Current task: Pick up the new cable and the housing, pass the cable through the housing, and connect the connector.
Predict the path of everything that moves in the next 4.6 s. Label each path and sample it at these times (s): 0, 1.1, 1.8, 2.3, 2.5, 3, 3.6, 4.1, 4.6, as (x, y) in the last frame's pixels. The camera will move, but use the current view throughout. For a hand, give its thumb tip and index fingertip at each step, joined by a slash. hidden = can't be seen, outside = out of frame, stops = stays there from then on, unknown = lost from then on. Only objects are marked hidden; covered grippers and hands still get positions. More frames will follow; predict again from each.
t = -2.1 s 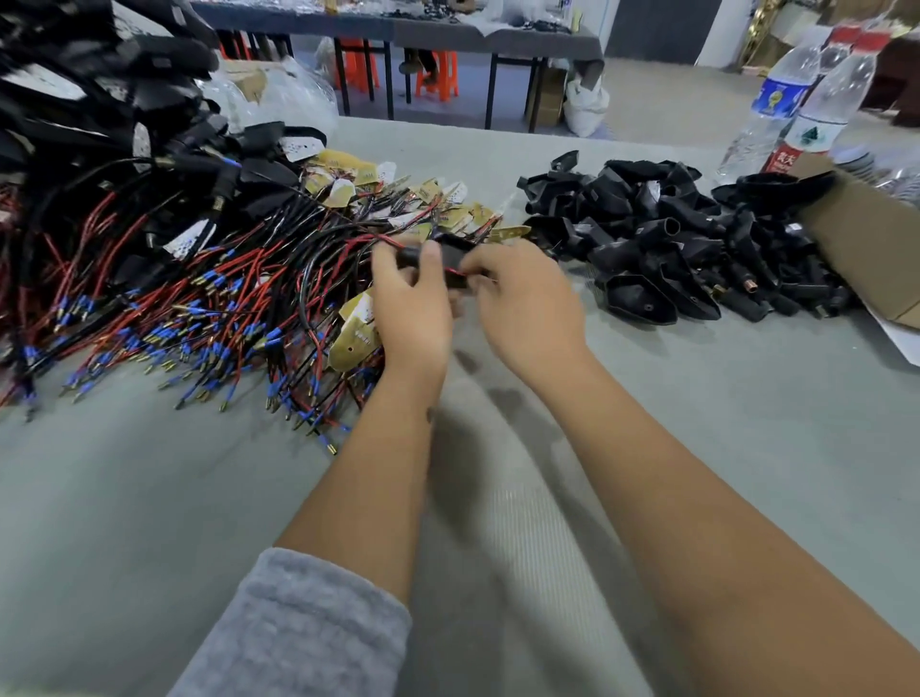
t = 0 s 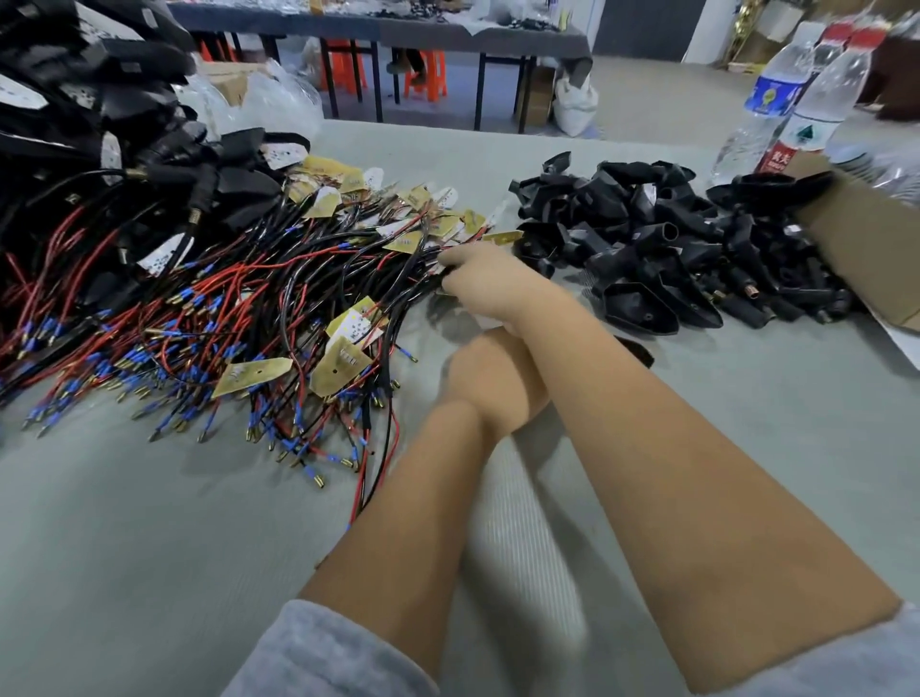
black plastic lamp housing: (630, 352) (555, 326) (543, 332) (537, 310) (537, 310) (550, 319) (546, 320) (534, 293) (545, 293)
black and red cable with LED board: hidden (662, 315) (600, 297) (584, 332) (585, 329) (591, 316) (599, 319) (675, 345) (681, 361)
left hand: (511, 362)/(507, 345) (524, 318)/(532, 328) (510, 312)/(534, 299) (508, 280)/(530, 283) (497, 278)/(529, 283) (522, 279)/(550, 291) (558, 316)/(561, 280) (519, 304)/(503, 280) (523, 304)/(516, 269)
right hand: (457, 285)/(447, 280) (673, 297)/(650, 284) (662, 300)/(625, 300) (611, 334)/(593, 332) (602, 325)/(596, 335) (586, 308)/(580, 289) (571, 308)/(567, 309) (608, 301)/(595, 298) (601, 328)/(567, 318)

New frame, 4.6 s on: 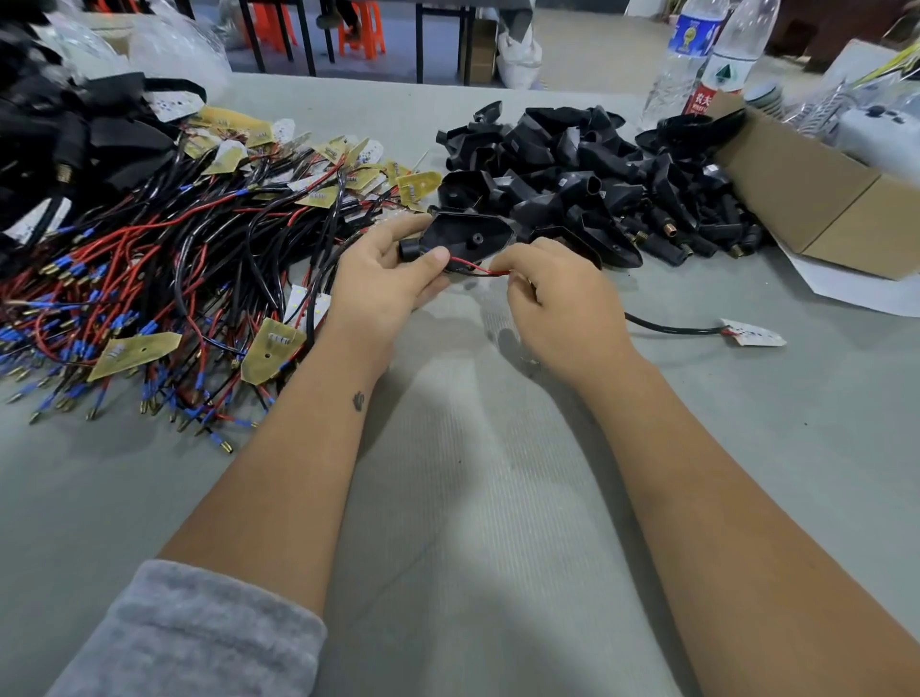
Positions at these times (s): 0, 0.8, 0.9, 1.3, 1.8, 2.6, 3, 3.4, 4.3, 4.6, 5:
black plastic lamp housing: (463, 240) (469, 253) (473, 245) (490, 245) (504, 246) (497, 261) (502, 269) (435, 252) (469, 253) (506, 266) (504, 262)
black and red cable with LED board: (597, 299) (605, 302) (605, 304) (595, 314) (596, 306) (464, 260) (441, 241) (360, 238) (361, 225) (352, 210) (323, 196)
left hand: (441, 253)/(430, 216) (443, 257)/(441, 228) (445, 253)/(441, 228) (469, 255)/(453, 217) (471, 234)/(502, 227) (412, 224)/(448, 227) (457, 241)/(487, 235) (358, 227)/(390, 224) (417, 228)/(433, 224) (447, 232)/(480, 234) (441, 227)/(473, 225)
right hand: (519, 271)/(488, 265) (511, 256)/(494, 251) (517, 253)/(504, 253) (509, 262)/(493, 269) (505, 261)/(493, 260) (503, 268)/(498, 261) (510, 264)/(501, 246) (553, 293)/(546, 272) (520, 265)/(512, 266) (532, 263)/(515, 253) (525, 265)/(513, 271)

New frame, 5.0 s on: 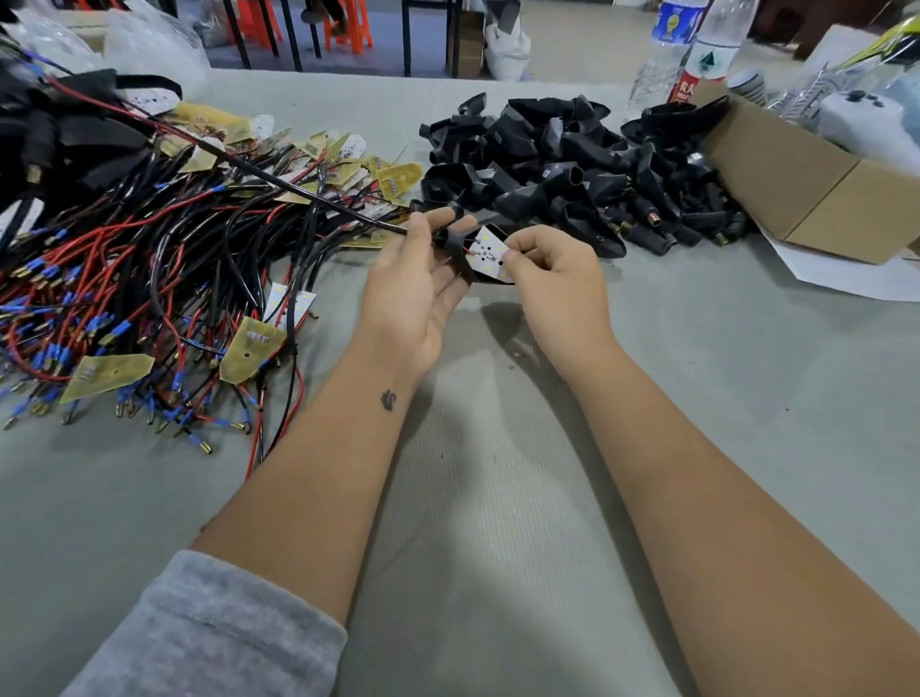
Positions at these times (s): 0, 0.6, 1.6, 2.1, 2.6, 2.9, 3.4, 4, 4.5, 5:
black plastic lamp housing: (486, 254) (505, 263) (487, 249) (475, 274) (484, 288) (483, 312) (451, 339) (497, 408) (529, 439) (529, 436)
black and red cable with LED board: (299, 191) (310, 165) (349, 219) (341, 210) (340, 242) (343, 245) (411, 213) (519, 268) (447, 286) (417, 284)
left hand: (421, 220)/(453, 218) (455, 227)/(476, 222) (428, 218)/(454, 213) (401, 215)/(433, 210) (305, 232)/(316, 206) (327, 237)/(338, 209) (415, 228)/(451, 234) (512, 255)/(539, 328) (392, 216)/(433, 218) (356, 222)/(378, 220)
right hand: (507, 257)/(495, 264) (517, 268)/(507, 274) (502, 243)/(505, 238) (468, 274)/(471, 268) (482, 282)/(488, 287) (470, 302)/(476, 299) (437, 271)/(472, 290) (522, 230)/(503, 257) (445, 296)/(444, 300) (432, 307)/(433, 324)

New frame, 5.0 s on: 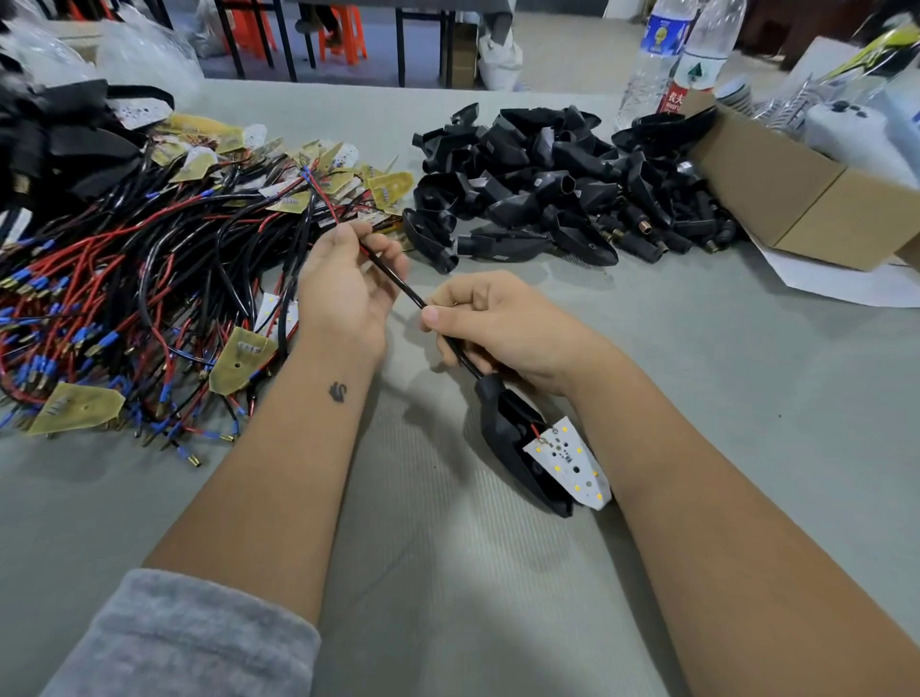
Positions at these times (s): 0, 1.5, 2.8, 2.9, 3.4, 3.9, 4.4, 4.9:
black plastic lamp housing: (523, 446) (474, 531) (477, 532) (480, 531) (482, 543) (479, 548) (482, 550) (481, 556)
black and red cable with LED board: (410, 293) (393, 368) (395, 371) (394, 372) (391, 374) stops
black cylindrical threaded connector: hidden (630, 241) (552, 241) (505, 232) (497, 230) (508, 233) (511, 244) (503, 246)
left hand: (347, 231)/(369, 230) (424, 248)/(443, 254) (430, 234)/(424, 265) (426, 234)/(425, 274) (438, 233)/(452, 250) (466, 250)/(469, 258) (457, 258)/(456, 265) (474, 275)/(465, 279)
right hand: (425, 316)/(426, 333) (617, 260)/(630, 223) (544, 231)/(566, 218) (501, 224)/(514, 207) (508, 222)/(484, 224) (519, 220)/(513, 224) (517, 216)/(516, 217) (512, 222)/(516, 192)

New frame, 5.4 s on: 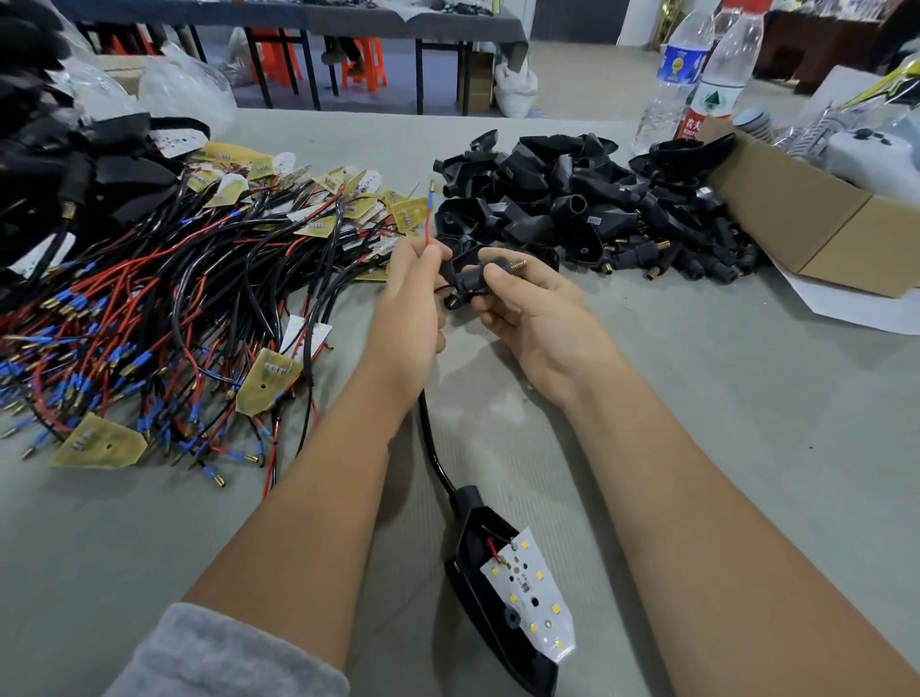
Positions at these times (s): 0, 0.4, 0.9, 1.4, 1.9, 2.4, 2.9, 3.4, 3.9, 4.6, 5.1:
black plastic lamp housing: (500, 592) (497, 602) (494, 607) (492, 606) (493, 611) (491, 614) (492, 613) (489, 610) (490, 617) (489, 607) (493, 620)
black and red cable with LED board: (423, 402) (428, 408) (434, 413) (453, 396) (487, 400) (487, 406) (475, 408) (474, 406) (487, 408) (475, 406) (489, 414)
black cylindrical threaded connector: (477, 279) (479, 277) (493, 280) (519, 281) (524, 282) (519, 279) (503, 278) (512, 276) stops
left hand: (427, 253)/(449, 260) (438, 245)/(470, 254) (453, 250)/(479, 263) (383, 226)/(399, 214) (471, 287)/(481, 285) (471, 280)/(480, 285) (464, 273)/(475, 277) (451, 268)/(453, 271) (456, 275)/(456, 278) (454, 267)/(455, 268) (479, 286)/(482, 284)
right hand: (481, 275)/(477, 255) (482, 262)/(487, 255) (516, 237)/(477, 260) (552, 254)/(508, 265) (559, 249)/(518, 265) (556, 246)/(510, 263) (531, 244)/(491, 260) (507, 264)/(510, 256) (504, 261)/(510, 261) (502, 257)/(507, 256) (495, 256)/(504, 267)

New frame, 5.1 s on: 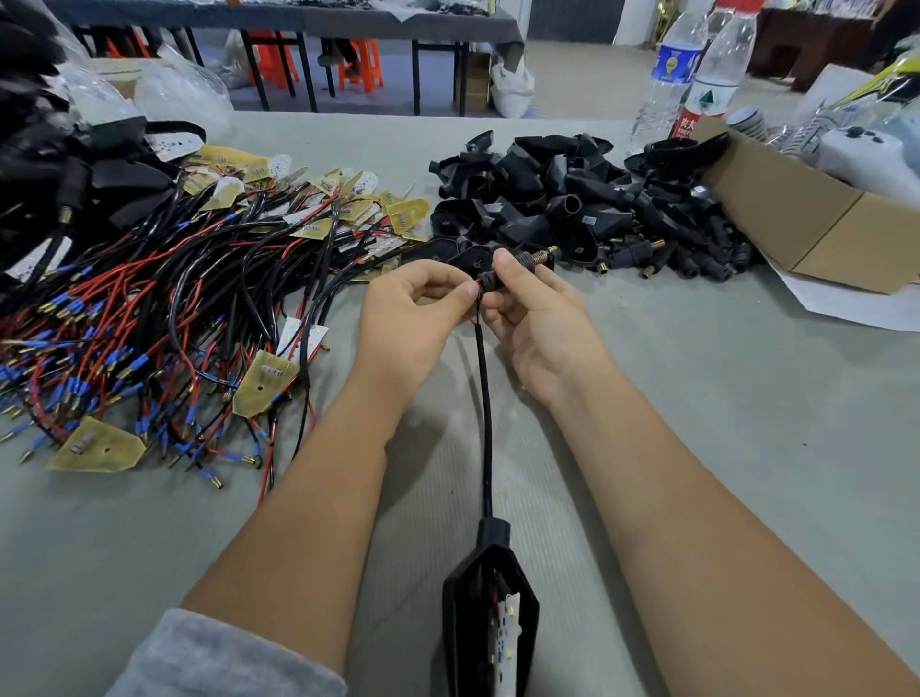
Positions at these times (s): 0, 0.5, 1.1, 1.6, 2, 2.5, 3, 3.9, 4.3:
black plastic lamp housing: (490, 618) (485, 618) (488, 625) (486, 630) (481, 624) (483, 625) (477, 609) (405, 565) (413, 531)
black and red cable with LED board: (486, 414) (475, 410) (466, 412) (450, 414) (452, 405) (451, 407) (452, 399) (415, 378) (423, 359)
black cylindrical threaded connector: (509, 272) (512, 270) (509, 272) (501, 276) (497, 262) (495, 266) (515, 261) (538, 258) (554, 254)
left hand: (475, 286)/(477, 285) (481, 298)/(476, 287) (466, 283)/(477, 285) (460, 275)/(469, 279) (456, 275)/(460, 276) (463, 282)/(471, 281) (484, 301)/(481, 277) (467, 290)/(481, 297) (460, 291)/(479, 298)
right hand: (490, 257)/(499, 268) (496, 251)/(506, 266) (490, 254)/(497, 266) (474, 264)/(489, 272) (492, 259)/(491, 249) (481, 263)/(492, 270) (502, 254)/(506, 260) (533, 242)/(523, 253) (548, 239)/(541, 241)

